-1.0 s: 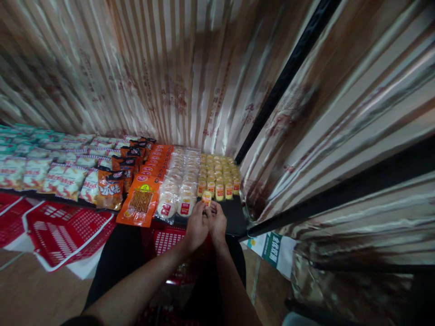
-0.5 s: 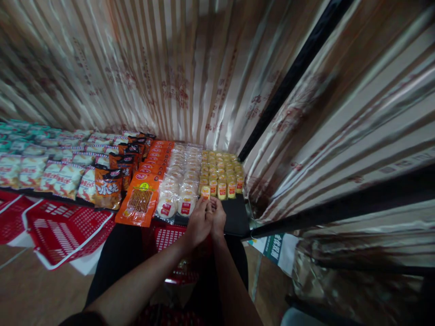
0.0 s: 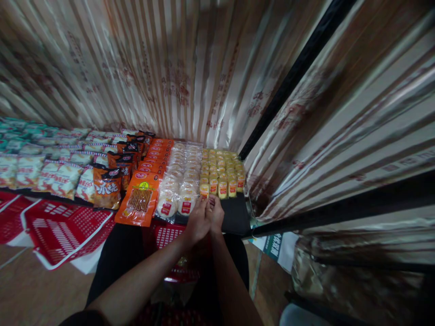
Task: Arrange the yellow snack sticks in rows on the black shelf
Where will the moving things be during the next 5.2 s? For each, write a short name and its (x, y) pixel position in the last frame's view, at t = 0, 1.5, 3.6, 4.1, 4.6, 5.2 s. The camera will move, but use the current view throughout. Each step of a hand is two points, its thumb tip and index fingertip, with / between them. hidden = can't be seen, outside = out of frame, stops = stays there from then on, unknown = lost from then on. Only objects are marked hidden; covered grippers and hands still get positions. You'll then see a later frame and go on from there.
left hand: (208, 209)/(210, 199) (204, 229)/(211, 225) unknown
right hand: (207, 202)/(207, 198) (207, 226)/(203, 214) unknown

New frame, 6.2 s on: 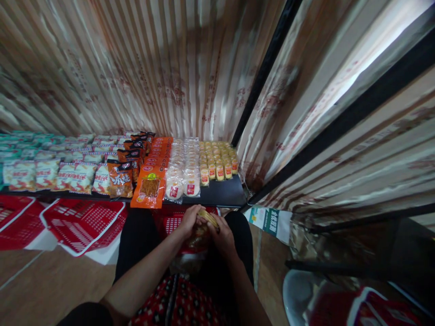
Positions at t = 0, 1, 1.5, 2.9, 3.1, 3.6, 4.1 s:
yellow snack packet with red label: (207, 218) (215, 206) (220, 196) (215, 176) stops
left hand: (202, 207)/(205, 210) (211, 202)/(211, 198) (212, 194)/(213, 188) (211, 192)/(214, 183) stops
right hand: (210, 223)/(209, 214) (213, 213)/(220, 201) (217, 200)/(223, 193) (217, 182)/(219, 175) (216, 182)/(217, 175) stops

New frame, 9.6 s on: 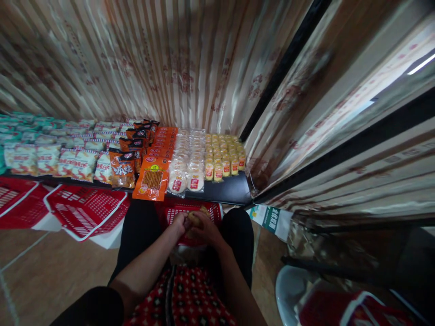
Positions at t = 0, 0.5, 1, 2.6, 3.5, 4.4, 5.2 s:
yellow snack packet with red label: (193, 219) (202, 217) (216, 211) (225, 189) (230, 182) (225, 176) (225, 175)
left hand: (190, 216)/(187, 214) (198, 216)/(197, 215) (208, 218)/(210, 218) (221, 200)/(221, 194) (227, 194)/(230, 186) (226, 190)/(229, 181) (225, 190)/(229, 179)
right hand: (194, 230)/(191, 214) (203, 224)/(201, 212) (214, 211)/(216, 203) (231, 194)/(231, 187) (235, 186)/(235, 181) (231, 180)/(232, 173) (231, 179)/(232, 175)

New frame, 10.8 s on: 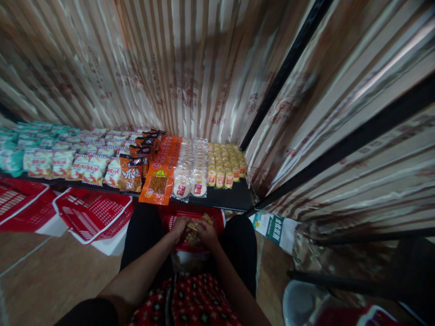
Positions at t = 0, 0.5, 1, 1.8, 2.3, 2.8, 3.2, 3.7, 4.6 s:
yellow snack packet with red label: (192, 227) (196, 227) (196, 227) (203, 223) (213, 216) (223, 209) (229, 205) (233, 199) (235, 197)
left hand: (190, 220)/(191, 223) (197, 218)/(193, 221) (196, 217)/(193, 222) (202, 212)/(200, 219) (211, 213)/(209, 212) (221, 208)/(220, 208) (224, 204)/(226, 203) (228, 198)/(231, 197) (230, 196)/(232, 194)

